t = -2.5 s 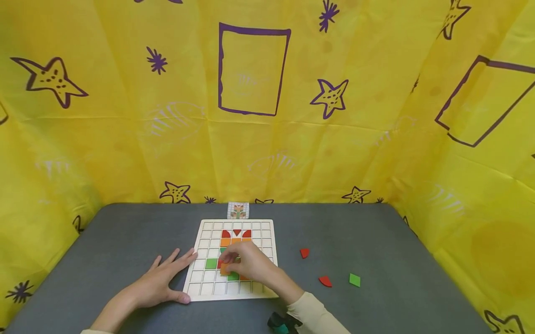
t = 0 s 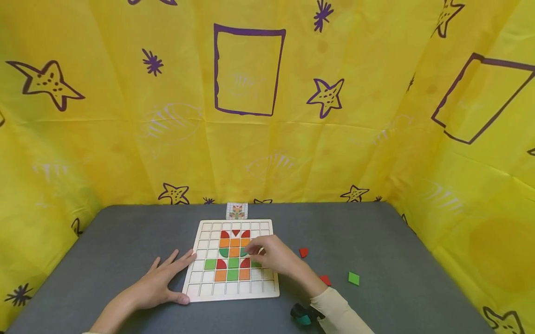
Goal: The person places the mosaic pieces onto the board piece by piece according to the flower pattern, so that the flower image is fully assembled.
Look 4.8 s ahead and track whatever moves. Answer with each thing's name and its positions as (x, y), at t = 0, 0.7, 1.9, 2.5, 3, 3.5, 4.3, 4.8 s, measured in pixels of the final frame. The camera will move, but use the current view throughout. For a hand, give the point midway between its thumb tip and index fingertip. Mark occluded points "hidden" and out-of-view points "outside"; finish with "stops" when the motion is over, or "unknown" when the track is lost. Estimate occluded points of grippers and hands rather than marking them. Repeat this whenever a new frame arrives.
red quarter-circle tile: (303, 252) hidden (297, 254) (299, 253) (299, 253) (297, 250) (276, 261) (260, 269)
right hand: (244, 259) (291, 249) (294, 255) (293, 256) (294, 256) (291, 255) (270, 262) (255, 268)

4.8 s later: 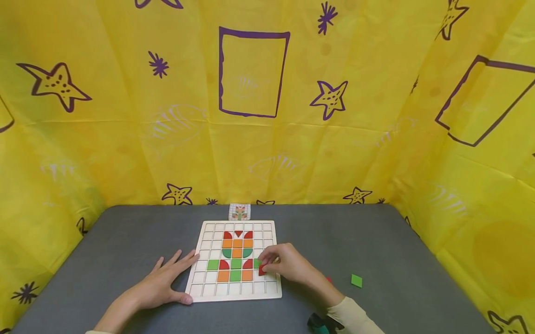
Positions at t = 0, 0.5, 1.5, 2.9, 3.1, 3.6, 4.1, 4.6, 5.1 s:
red quarter-circle tile: (329, 280) (329, 280) hidden (327, 281) (327, 280) (326, 279) (319, 273) (302, 264) (284, 259)
right hand: (258, 269) (253, 272) (276, 271) (321, 285) (321, 285) (319, 283) (312, 276) (295, 265) (277, 261)

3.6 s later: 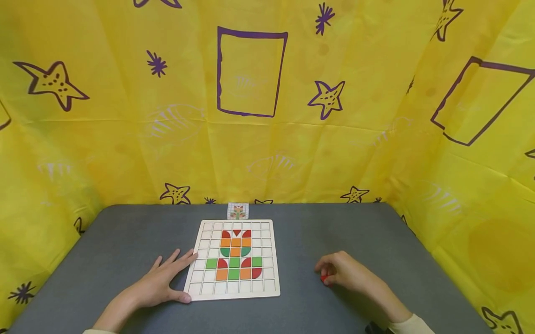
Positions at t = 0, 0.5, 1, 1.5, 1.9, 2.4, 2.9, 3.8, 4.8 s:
red quarter-circle tile: (324, 276) (317, 271) (300, 262) (282, 257) (267, 260) (244, 262) (232, 265) (208, 271) (210, 275)
right hand: (317, 281) (310, 274) (293, 263) (275, 260) (259, 260) (237, 262) (218, 262) (199, 272) (200, 274)

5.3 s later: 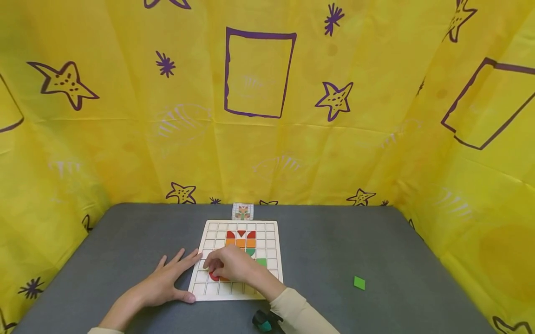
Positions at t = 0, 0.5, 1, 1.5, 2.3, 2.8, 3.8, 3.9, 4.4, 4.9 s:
green square tile: (359, 283) (359, 283) (359, 283) (359, 283) (359, 283) (359, 283) (359, 281) (357, 281) (345, 275) (326, 272)
right hand: (204, 275) (203, 275) (221, 268) (252, 263) (303, 261) (335, 265) (351, 281) (350, 279) (339, 272) (320, 270)

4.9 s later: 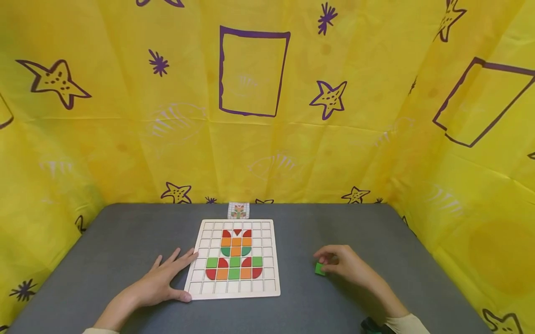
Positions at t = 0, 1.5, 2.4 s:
green square tile: (321, 269) (267, 280) (235, 283)
right hand: (315, 267) (259, 280) (227, 283)

